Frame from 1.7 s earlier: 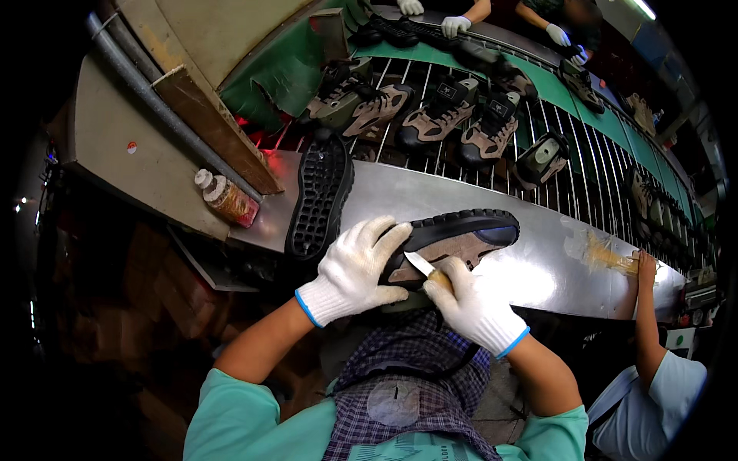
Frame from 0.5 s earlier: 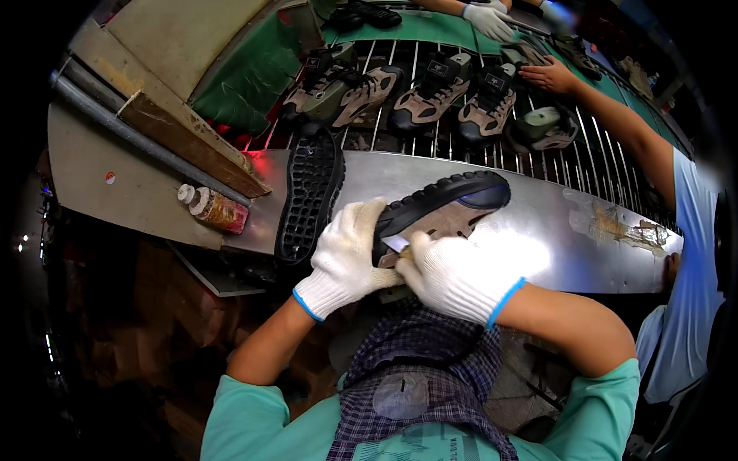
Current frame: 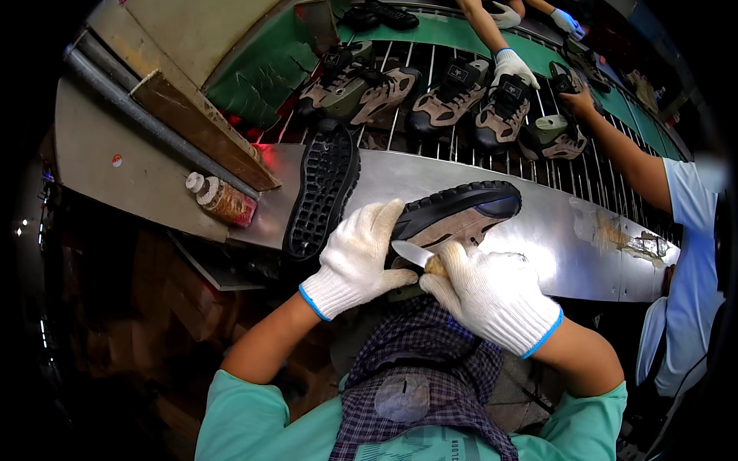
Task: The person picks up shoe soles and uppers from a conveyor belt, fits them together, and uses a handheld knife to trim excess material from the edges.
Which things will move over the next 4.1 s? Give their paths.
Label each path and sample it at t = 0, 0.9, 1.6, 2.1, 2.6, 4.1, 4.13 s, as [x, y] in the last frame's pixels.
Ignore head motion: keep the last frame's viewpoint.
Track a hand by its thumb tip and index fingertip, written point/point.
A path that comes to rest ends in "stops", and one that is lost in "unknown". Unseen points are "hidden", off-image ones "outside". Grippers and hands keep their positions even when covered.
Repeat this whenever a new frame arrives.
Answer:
tan and black shoe with sole: [452, 221] [474, 231] [624, 167] [642, 169] stops
wooden-handled knife: [427, 260] hidden [552, 241] stops
tan and green shoe upper: [552, 139] [552, 139] [552, 139] [545, 133] [546, 120] [396, 311] [392, 314]
black rubber sole: [322, 192] [322, 192] [322, 192] [322, 192] [322, 192] [311, 220] [310, 233]
left hand: [408, 273]/[397, 202] [431, 259]/[453, 190] [405, 241]/[398, 218] [394, 243]/[390, 222] [391, 230]/[386, 213] [319, 156]/[318, 143] [311, 162]/[311, 153]
right hand: [433, 275]/[457, 262] [527, 249]/[539, 195] [634, 182]/[649, 172] [552, 104]/[559, 111] [546, 115]/[545, 122] [407, 301]/[401, 294] [403, 302]/[398, 295]

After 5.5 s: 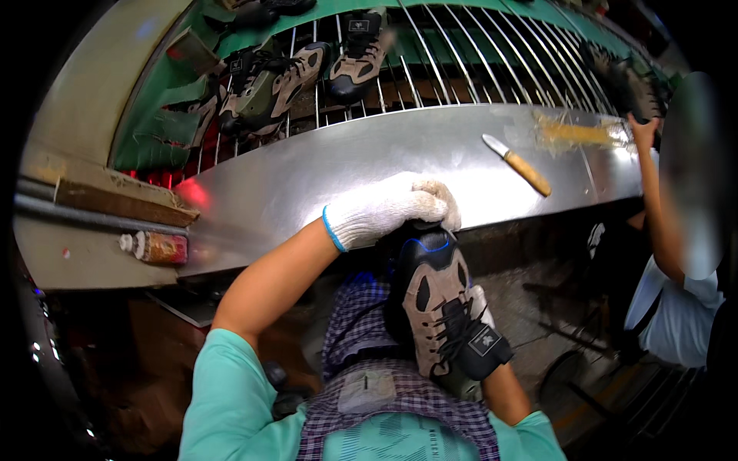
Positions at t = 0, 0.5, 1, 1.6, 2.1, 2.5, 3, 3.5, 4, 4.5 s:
tan and green shoe upper: [444, 305] [434, 313] [434, 310] [433, 310] [434, 314] [427, 316] [423, 317] [411, 324] [459, 314] [471, 315]
black rubber sole: [398, 288] [391, 288] [391, 287] [391, 289] [391, 282] [383, 277] [408, 231] [398, 243] [409, 293] [424, 299]
left hand: [446, 212]/[441, 225] [449, 233]/[438, 238] [445, 228]/[434, 235] [443, 235]/[435, 239] [442, 237]/[435, 240] [429, 251]/[424, 250] [387, 243]/[390, 228] [364, 264]/[372, 246] [410, 250]/[456, 216] [445, 254]/[475, 217]
right hand: [474, 287]/[440, 285] [461, 284]/[428, 280] [459, 284]/[430, 279] [459, 286]/[431, 279] [459, 286]/[432, 277] [450, 291]/[428, 281] [449, 299]/[426, 288] [437, 310]/[419, 292] [487, 291]/[454, 280] [503, 294]/[472, 285]

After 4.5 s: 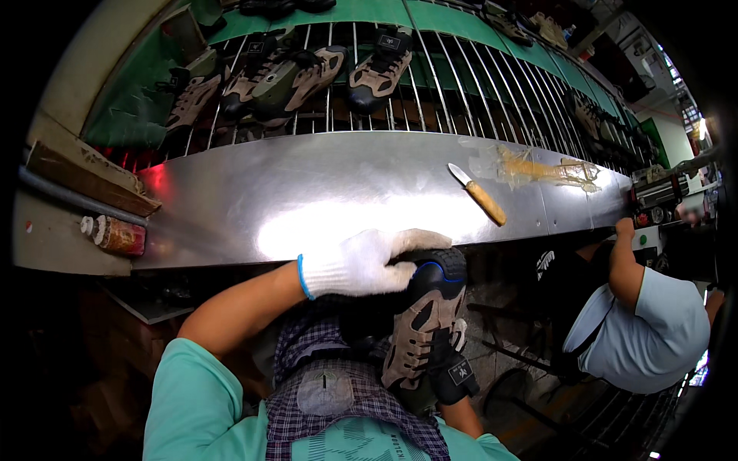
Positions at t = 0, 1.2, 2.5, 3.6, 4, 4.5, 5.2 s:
tan and green shoe upper: [424, 328] [414, 331] [311, 311] [303, 320] [305, 318] [297, 332] [346, 339]
black rubber sole: [381, 311] [410, 258] [362, 317] [350, 312] [366, 337] [339, 285] [365, 319]
left hand: [408, 272]/[438, 239] [414, 326]/[435, 220] [301, 272]/[311, 223] [319, 203]/[317, 222] [274, 189]/[300, 207] [273, 253]/[306, 264] [343, 346]/[346, 286]
right hand: [455, 311]/[426, 301] [439, 300]/[407, 291] [337, 256]/[340, 219] [351, 328]/[342, 261] [305, 292]/[312, 223] [306, 365]/[329, 241] [355, 298]/[367, 226]

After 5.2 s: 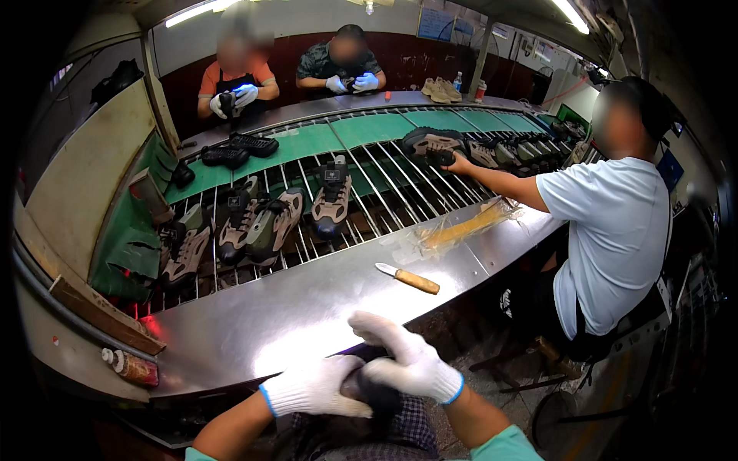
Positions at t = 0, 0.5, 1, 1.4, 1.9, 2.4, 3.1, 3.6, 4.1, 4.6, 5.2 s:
wooden-handled knife: [408, 278] [408, 278] [408, 278] [408, 278] [408, 278] [408, 278] [408, 278] [408, 278] [408, 278] [410, 268] [306, 290]
tan and green shoe upper: [369, 409] [322, 411] [371, 377] [348, 372] [352, 372] [367, 380] [337, 418] [339, 415] [262, 316] [276, 303] [275, 326]
black rubber sole: [378, 390] [383, 408] [397, 405] [379, 414] [378, 402] [387, 407] [352, 445] [356, 440] [286, 290] [296, 277] [276, 286]
left hand: [369, 415]/[356, 375] [298, 397]/[305, 379] [371, 371]/[371, 343] [382, 431]/[355, 407] [387, 422]/[352, 405] [386, 440]/[357, 411] [325, 377]/[337, 393] [322, 374]/[335, 394] [307, 376]/[299, 366] [251, 298]/[236, 244] [273, 328]/[262, 287]
right hand: [365, 373]/[356, 323] [411, 393]/[398, 393] [436, 393]/[396, 384] [392, 438]/[384, 388] [393, 426]/[383, 373] [402, 430]/[386, 376] outside/[352, 411] outside/[345, 394] [344, 308]/[338, 294] [422, 281]/[421, 268] [313, 301]/[324, 287]

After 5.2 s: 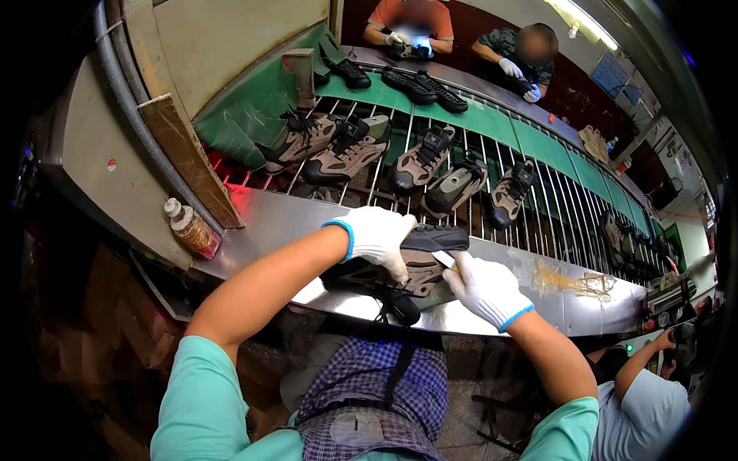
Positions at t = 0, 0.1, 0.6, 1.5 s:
wooden-handled knife: [449, 262] [442, 259] [399, 279] [436, 252]
tan and green shoe upper: [398, 277] [397, 277] [413, 261] [399, 269]
black rubber sole: [424, 241] [423, 238] [425, 238] [441, 233]
left hand: [400, 279]/[403, 232] [399, 278]/[402, 232] [391, 272]/[403, 225] [423, 269]/[435, 213]
right hand: [449, 275]/[462, 267] [440, 268]/[450, 267] [400, 293]/[418, 292] [435, 261]/[443, 262]

